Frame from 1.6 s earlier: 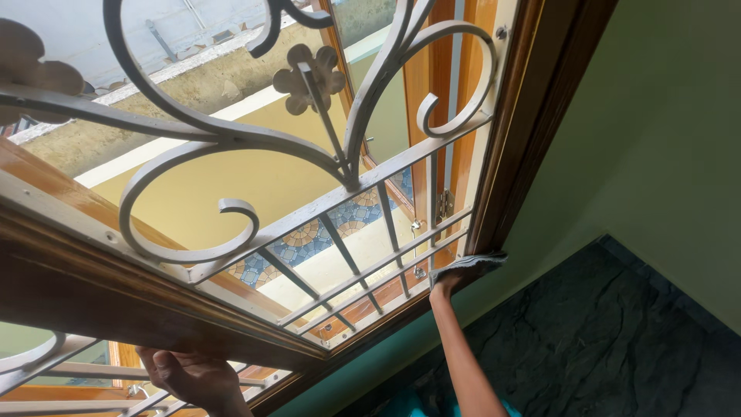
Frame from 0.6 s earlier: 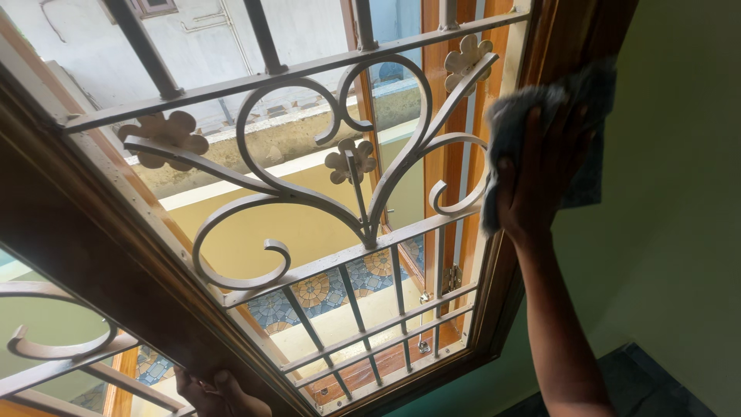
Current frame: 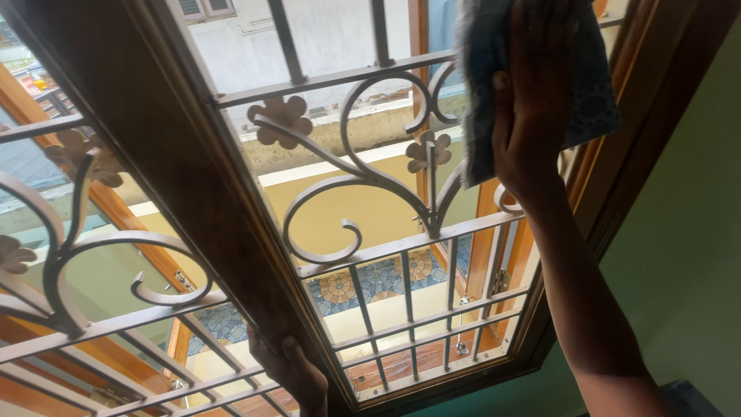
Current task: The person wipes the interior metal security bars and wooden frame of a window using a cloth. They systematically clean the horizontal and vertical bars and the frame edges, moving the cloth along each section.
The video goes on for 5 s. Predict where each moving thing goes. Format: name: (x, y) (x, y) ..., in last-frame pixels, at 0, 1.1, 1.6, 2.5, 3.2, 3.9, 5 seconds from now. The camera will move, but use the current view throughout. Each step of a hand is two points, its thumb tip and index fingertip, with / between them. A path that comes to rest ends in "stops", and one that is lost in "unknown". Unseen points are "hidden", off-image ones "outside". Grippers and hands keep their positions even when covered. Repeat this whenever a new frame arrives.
blue-grey cloth: (535, 81) (335, 123) (570, 80) (253, 160) (340, 265) (404, 137) (589, 128)
left hand: (283, 338)/(253, 322) (302, 336)/(267, 320) (297, 335)/(262, 323) (296, 337)/(273, 318) (300, 337)/(273, 321) (298, 338)/(272, 323) (321, 324)/(249, 305)
right hand: (500, 75)/(518, 18) (290, 145)/(309, 68) (572, 79)/(614, 30) (229, 174)/(217, 118) (308, 287)/(300, 267) (396, 148)/(424, 108) (536, 162)/(567, 129)

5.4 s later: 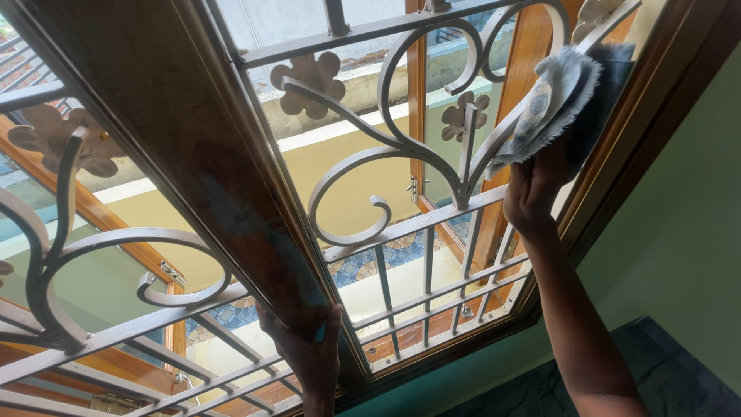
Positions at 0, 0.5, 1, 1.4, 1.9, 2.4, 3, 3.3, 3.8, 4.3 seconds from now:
blue-grey cloth: (562, 107) (485, 133) (367, 220) (436, 181) (596, 98) (540, 191) (348, 285) (359, 317) (311, 305) (302, 348)
left hand: (339, 309)/(260, 299) (339, 309)/(259, 298) (339, 310)/(260, 298) (335, 308)/(256, 300) (339, 307)/(259, 297) (340, 308)/(262, 298) (315, 320)/(264, 296) (294, 330)/(270, 295) (283, 368)/(279, 308) (289, 369)/(268, 351)
right hand: (517, 151)/(516, 130) (450, 181)/(451, 142) (342, 256)/(318, 246) (407, 215)/(394, 197) (546, 128)/(552, 112) (511, 210)/(516, 194) (329, 319)/(325, 300) (339, 349)/(333, 329) (294, 351)/(273, 326) (309, 319)/(285, 300)

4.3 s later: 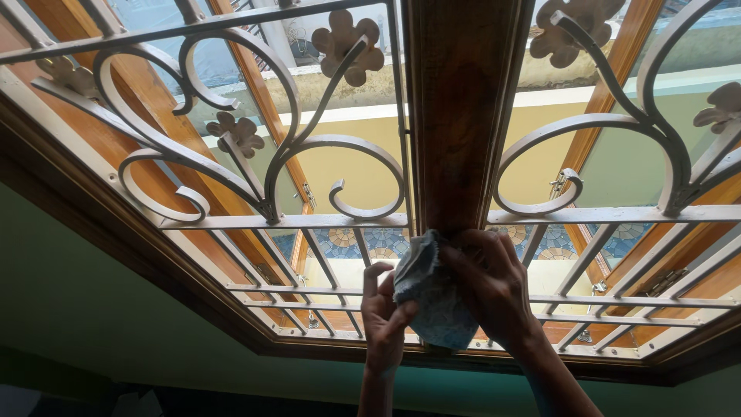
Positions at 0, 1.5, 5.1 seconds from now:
blue-grey cloth: (434, 292) (465, 78) hidden
left hand: (414, 304)/(399, 282) (505, 112)/(481, 53) unknown
right hand: (448, 269)/(440, 244) (532, 181)/(552, 163) (427, 202)/(452, 168)

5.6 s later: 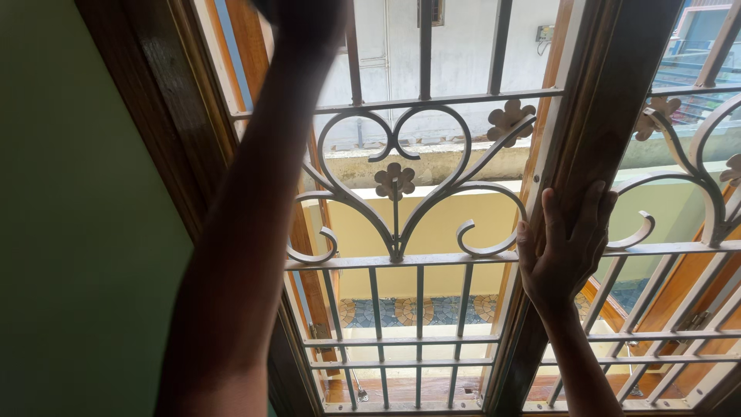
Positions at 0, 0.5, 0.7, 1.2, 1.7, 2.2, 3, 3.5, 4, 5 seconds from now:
blue-grey cloth: hidden (474, 51) (482, 91) (191, 128) (226, 218) (196, 139) outside outside (359, 409) (289, 329)
right hand: (522, 224)/(548, 194) (527, 225)/(553, 192) (527, 226)/(553, 191) (527, 230)/(553, 197) (532, 227)/(561, 199) (535, 232)/(564, 204) (423, 392)/(413, 389) (447, 369)/(434, 366) (487, 334)/(503, 313) (512, 308)/(513, 291)

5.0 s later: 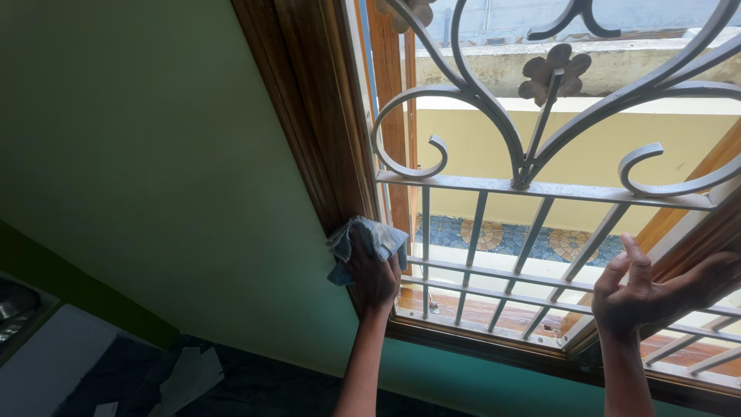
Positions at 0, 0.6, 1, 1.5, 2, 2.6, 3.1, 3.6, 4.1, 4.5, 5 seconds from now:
blue-grey cloth: (366, 248) (354, 107) (358, 156) (361, 199) (375, 277) (362, 240) (380, 299) (347, 209) (365, 293) (393, 329) (494, 358)
left hand: (396, 249)/(366, 228) (388, 120)/(386, 77) unknown
right hand: (629, 268)/(633, 248) (634, 267)/(639, 247) (634, 264)/(640, 247) (637, 268)/(639, 252) (637, 271)/(637, 254) (642, 274)/(640, 259) (641, 271)/(637, 256) (639, 278)/(638, 260) (629, 276)/(626, 263) (632, 271)/(628, 259) (627, 279)/(625, 266)

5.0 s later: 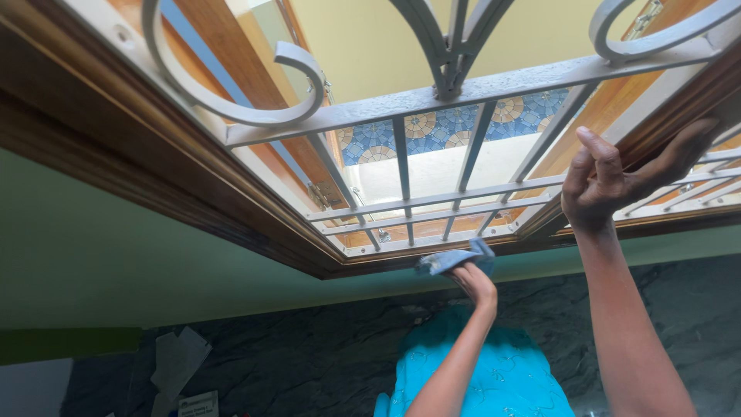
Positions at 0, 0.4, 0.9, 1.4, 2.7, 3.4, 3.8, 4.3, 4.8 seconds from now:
blue-grey cloth: (456, 259) (403, 272) (371, 274) (479, 262) (463, 256) (484, 256) (520, 257) (516, 250) (501, 252)
left hand: (461, 255)/(435, 259) (408, 265)/(393, 264) (372, 268)/(357, 270) (485, 262)/(463, 260) (426, 265)/(407, 258) (480, 232)/(468, 220) (492, 227)/(474, 201) (486, 224)/(477, 224) (484, 226)/(483, 222)
right hand: (588, 157)/(586, 142) (590, 160)/(587, 144) (597, 156)/(592, 141) (599, 149)/(594, 139) (438, 277)/(455, 257) (457, 265)/(482, 252) (506, 248)/(518, 243) (514, 245)/(520, 238) (487, 243)/(488, 236)

